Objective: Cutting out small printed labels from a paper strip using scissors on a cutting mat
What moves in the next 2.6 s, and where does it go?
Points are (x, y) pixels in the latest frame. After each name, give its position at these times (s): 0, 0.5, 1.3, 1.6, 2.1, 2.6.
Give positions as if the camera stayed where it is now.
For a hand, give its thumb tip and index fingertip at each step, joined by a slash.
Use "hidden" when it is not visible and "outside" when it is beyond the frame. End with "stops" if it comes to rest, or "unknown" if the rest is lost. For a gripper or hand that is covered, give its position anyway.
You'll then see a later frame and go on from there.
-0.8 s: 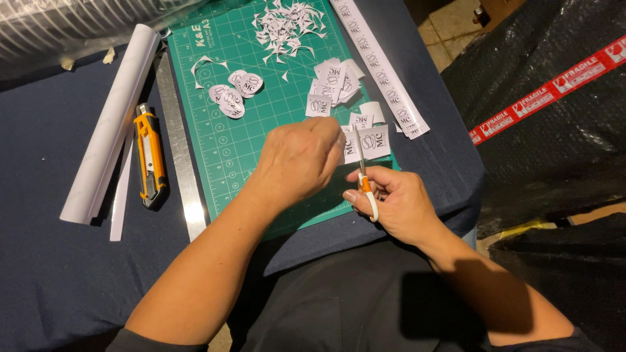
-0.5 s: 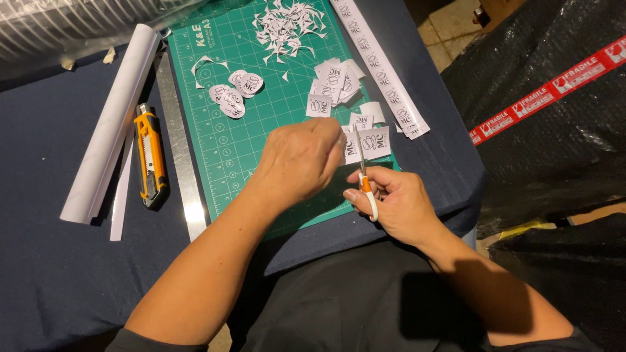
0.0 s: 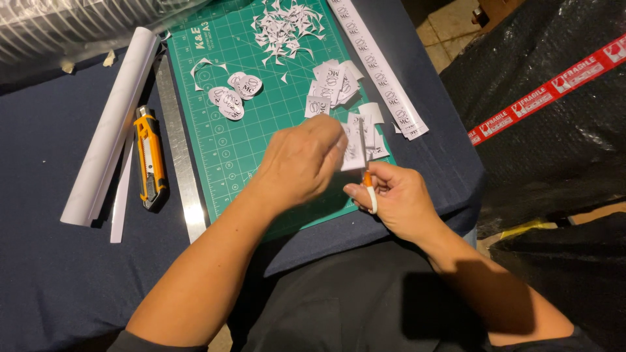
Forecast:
orange and white scissors: (368, 174) (352, 200) (412, 134) (370, 180) stops
short printed label strip: (351, 149) (358, 171) (365, 142) (357, 125) (361, 138) (362, 139)
left hand: (341, 141)/(334, 149) (356, 153)/(360, 171) (342, 141)/(332, 148) (330, 129)/(324, 135) (337, 136)/(328, 145) (340, 140)/(323, 147)
right hand: (354, 190)/(355, 177) (338, 205)/(344, 194) (391, 148)/(395, 130) (359, 199)/(357, 176) (356, 198)/(351, 175) (357, 199)/(350, 175)

